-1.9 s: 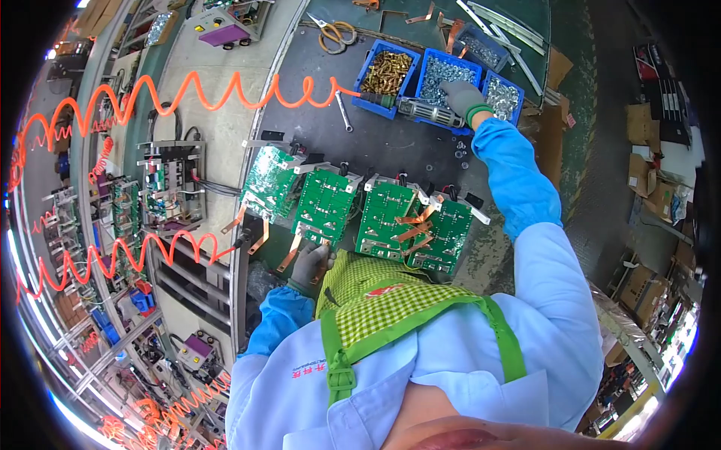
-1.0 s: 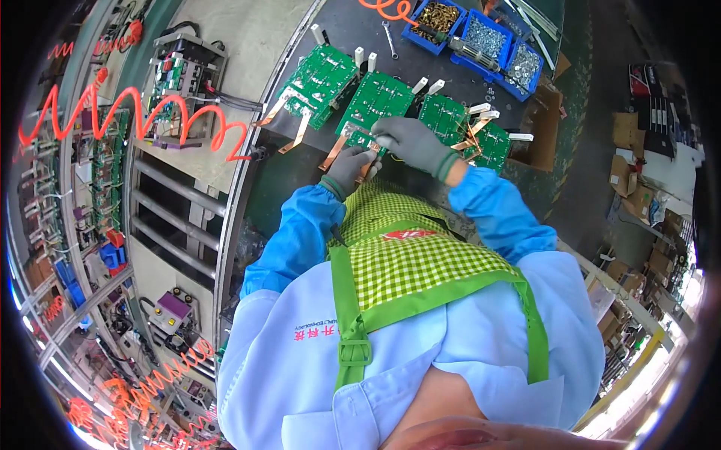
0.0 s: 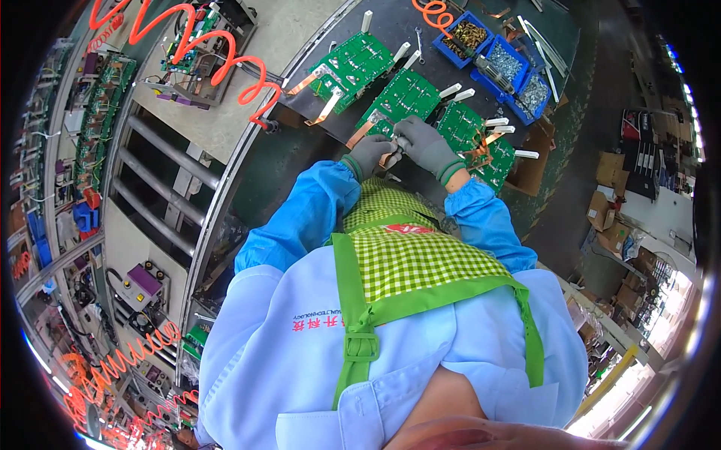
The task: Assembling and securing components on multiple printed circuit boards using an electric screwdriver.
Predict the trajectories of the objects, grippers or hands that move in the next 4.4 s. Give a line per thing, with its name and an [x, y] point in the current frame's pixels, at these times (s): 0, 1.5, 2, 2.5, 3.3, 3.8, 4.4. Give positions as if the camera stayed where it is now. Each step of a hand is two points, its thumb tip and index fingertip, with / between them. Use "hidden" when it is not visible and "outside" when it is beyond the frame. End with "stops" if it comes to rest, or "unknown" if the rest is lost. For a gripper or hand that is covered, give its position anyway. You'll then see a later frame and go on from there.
bent copper strip: [485, 133] [485, 133] [485, 133] [485, 133] [485, 133] [485, 133] [469, 138]
left hand: [394, 144]/[397, 146] [393, 149]/[398, 144] [393, 148]/[398, 145] [393, 145]/[398, 144] [382, 146]/[390, 149] [401, 183]/[406, 175] [399, 171]/[404, 160]
right hand: [400, 140]/[398, 132] [393, 140]/[404, 133] [401, 144]/[401, 135] [397, 142]/[405, 138] [456, 157]/[462, 156] [498, 155]/[502, 151] [470, 148]/[467, 141]

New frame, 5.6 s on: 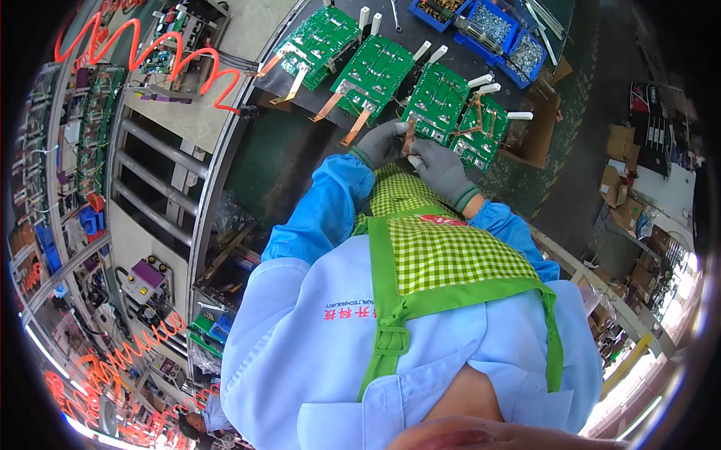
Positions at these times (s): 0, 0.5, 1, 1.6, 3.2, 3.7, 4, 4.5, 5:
left hand: [405, 128]/[415, 125] [408, 128]/[408, 133] [393, 132]/[396, 137] [391, 135]/[394, 137] [397, 135]/[400, 135] [404, 128]/[406, 132] [402, 130]/[403, 133] [400, 132]/[403, 136] [405, 129]/[408, 132]
right hand: [413, 161]/[415, 152] [507, 106]/[510, 93] [523, 66]/[523, 60] [524, 56]/[524, 57] [488, 31]/[482, 26] [518, 32]/[518, 28] [498, 35]/[495, 30] [492, 25]/[491, 20] [427, 117]/[425, 112]

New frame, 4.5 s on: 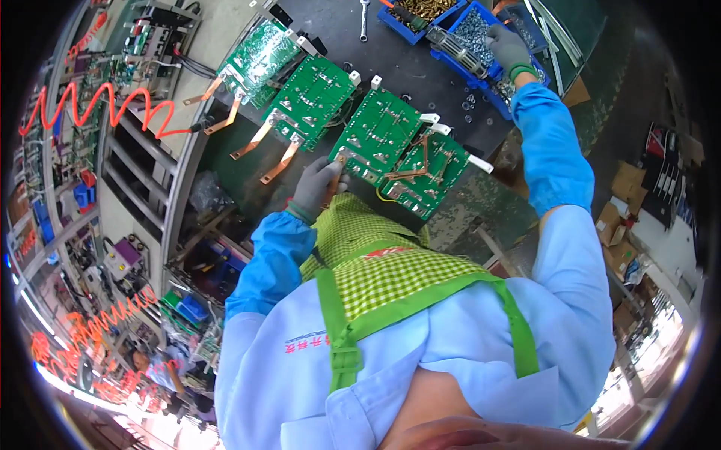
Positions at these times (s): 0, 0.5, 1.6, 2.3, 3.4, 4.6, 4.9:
left hand: [337, 164]/[343, 165] [344, 160]/[350, 161] [351, 158]/[355, 158] stops
right hand: [486, 39]/[487, 32] [354, 159]/[356, 150] [350, 154]/[351, 149] [351, 159]/[349, 152] [353, 160]/[351, 152] [350, 160]/[353, 153] [343, 157]/[358, 150]

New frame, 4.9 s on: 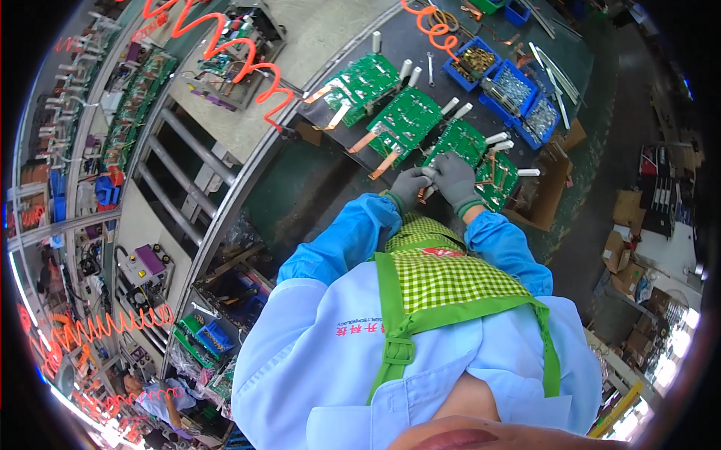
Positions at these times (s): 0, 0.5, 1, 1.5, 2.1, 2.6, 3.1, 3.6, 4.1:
bent copper strip: [424, 191] [423, 191] [421, 187] [418, 177] stops
bent copper strip: hidden [493, 168] [493, 168] [499, 170] [507, 173] [465, 227] [455, 200] [445, 194] [434, 202]
left hand: [428, 179]/[433, 176] [426, 178]/[431, 175] [425, 175]/[429, 173] [406, 201]/[413, 198] [435, 188]/[440, 185] [437, 181]/[441, 181] [438, 181]/[443, 183] [438, 184]/[445, 188] [442, 184]/[444, 189]
right hand: [427, 171]/[439, 167] [432, 172]/[438, 166] [436, 174]/[442, 163] [476, 159]/[478, 149] [507, 186]/[499, 179] [468, 216]/[458, 213] [456, 206]/[447, 210] [447, 198]/[440, 207] [478, 205]/[470, 210]

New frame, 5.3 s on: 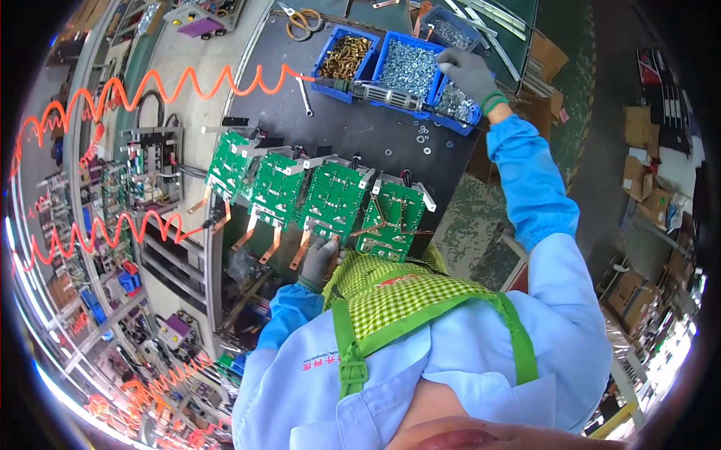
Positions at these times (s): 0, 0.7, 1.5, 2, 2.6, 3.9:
left hand: [333, 243]/[338, 240] [339, 239]/[346, 238] [347, 231]/[354, 229] stops
right hand: [443, 65]/[443, 60] [413, 67]/[410, 58] [346, 230]/[344, 220] [349, 232]/[348, 222] stops

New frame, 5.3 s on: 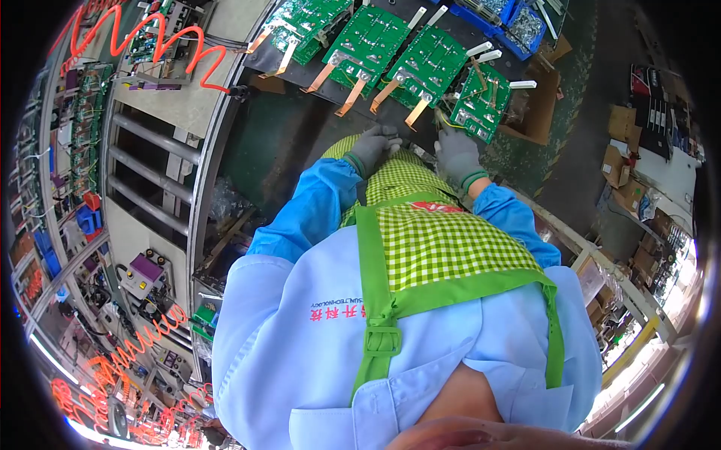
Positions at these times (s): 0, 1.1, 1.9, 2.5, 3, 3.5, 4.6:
bent copper strip: hidden hidden [389, 172] [468, 102] [509, 116] [464, 149] [458, 131]
bent copper strip: [480, 77] [480, 77] [479, 80] outside [525, 12] hidden hidden
left hand: [391, 139]/[396, 129] [419, 124]/[419, 122] [395, 187]/[397, 186] [467, 121]/[472, 123] [436, 131]/[432, 123] [436, 121]/[429, 111] [455, 125]/[453, 114]
right hand: [438, 147]/[443, 138] [430, 134]/[425, 131] [486, 103]/[481, 100] [517, 23]/[511, 2] [516, 142]/[514, 130] [475, 160]/[472, 161] [452, 159]/[453, 152]

